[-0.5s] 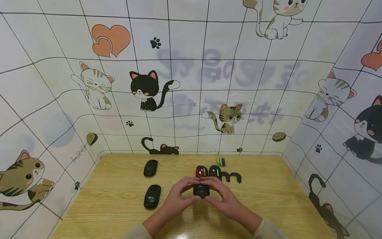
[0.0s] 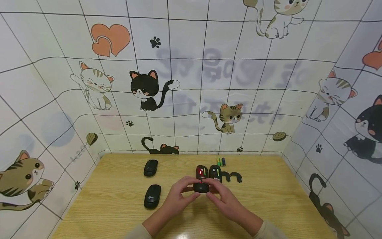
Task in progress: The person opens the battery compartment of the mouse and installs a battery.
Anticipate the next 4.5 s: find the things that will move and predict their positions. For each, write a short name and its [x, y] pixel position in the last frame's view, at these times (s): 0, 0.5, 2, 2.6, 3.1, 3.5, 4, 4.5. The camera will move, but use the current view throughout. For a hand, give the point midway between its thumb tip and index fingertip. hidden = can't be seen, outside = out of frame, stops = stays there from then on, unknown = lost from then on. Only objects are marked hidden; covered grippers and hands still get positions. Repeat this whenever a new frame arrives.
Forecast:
black wireless mouse: [201, 188] [200, 189] [201, 196] [201, 197] [201, 197] [201, 197] [201, 197] [202, 200]
black battery cover: hidden hidden [201, 186] [201, 188] [201, 187] [201, 187] [202, 185] [206, 180]

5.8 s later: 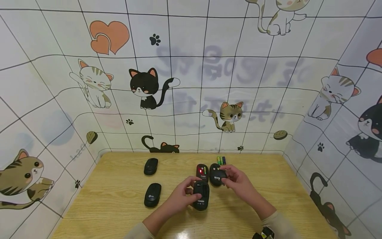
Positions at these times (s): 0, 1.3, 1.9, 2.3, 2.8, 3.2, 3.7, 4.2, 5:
black battery cover: [220, 174] [246, 170] [248, 171] [248, 173] stops
right hand: [223, 175] [249, 171] [252, 172] [252, 174] [252, 174] [252, 175] [253, 174] [246, 166] [228, 159]

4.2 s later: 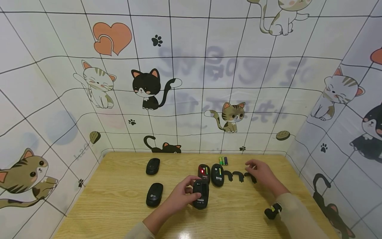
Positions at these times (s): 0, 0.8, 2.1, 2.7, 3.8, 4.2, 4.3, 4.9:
dark blue battery: [226, 161] [226, 161] [231, 159] [229, 159] [214, 169] [208, 175] [206, 175] [204, 180]
right hand: [248, 167] [230, 159] [232, 159] [230, 160] [215, 170] [209, 176] [208, 177] [206, 180]

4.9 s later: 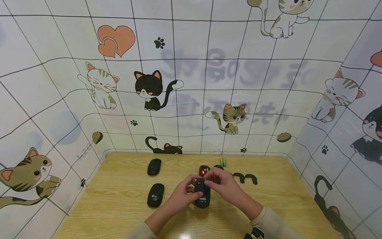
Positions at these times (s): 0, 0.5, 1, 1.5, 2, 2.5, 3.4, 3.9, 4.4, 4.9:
right hand: [207, 181] [207, 182] [206, 183] [206, 183] [207, 180] [207, 180] [206, 184] [205, 189] stops

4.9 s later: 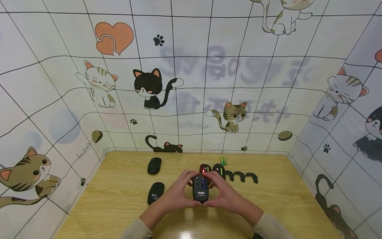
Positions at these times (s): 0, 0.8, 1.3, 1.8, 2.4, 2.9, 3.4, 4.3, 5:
black wireless mouse: [201, 189] [192, 182] [189, 175] [186, 172] [188, 172] stops
dark blue battery: [204, 183] [196, 177] [192, 171] [189, 168] [190, 168] [191, 170] stops
left hand: [203, 188] [196, 182] [192, 175] [189, 172] [190, 172] [191, 174] [191, 174] [190, 173] [183, 172]
right hand: [204, 189] [196, 182] [192, 176] [189, 173] stops

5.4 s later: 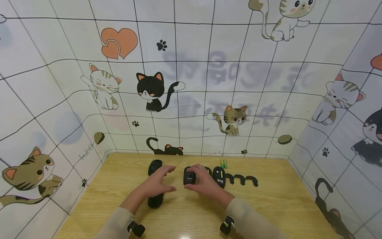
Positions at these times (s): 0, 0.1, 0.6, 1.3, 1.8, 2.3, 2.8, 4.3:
black wireless mouse: [156, 197] [156, 197] [156, 197] [156, 197] [156, 196] [157, 196] [162, 192] [194, 192]
left hand: [178, 177] [176, 178] [163, 185] [157, 194] [157, 197] [158, 197] [163, 194] [195, 193]
right hand: [188, 179] [185, 181] [172, 191] [161, 193] [159, 198] [159, 199] [164, 194] [196, 194]

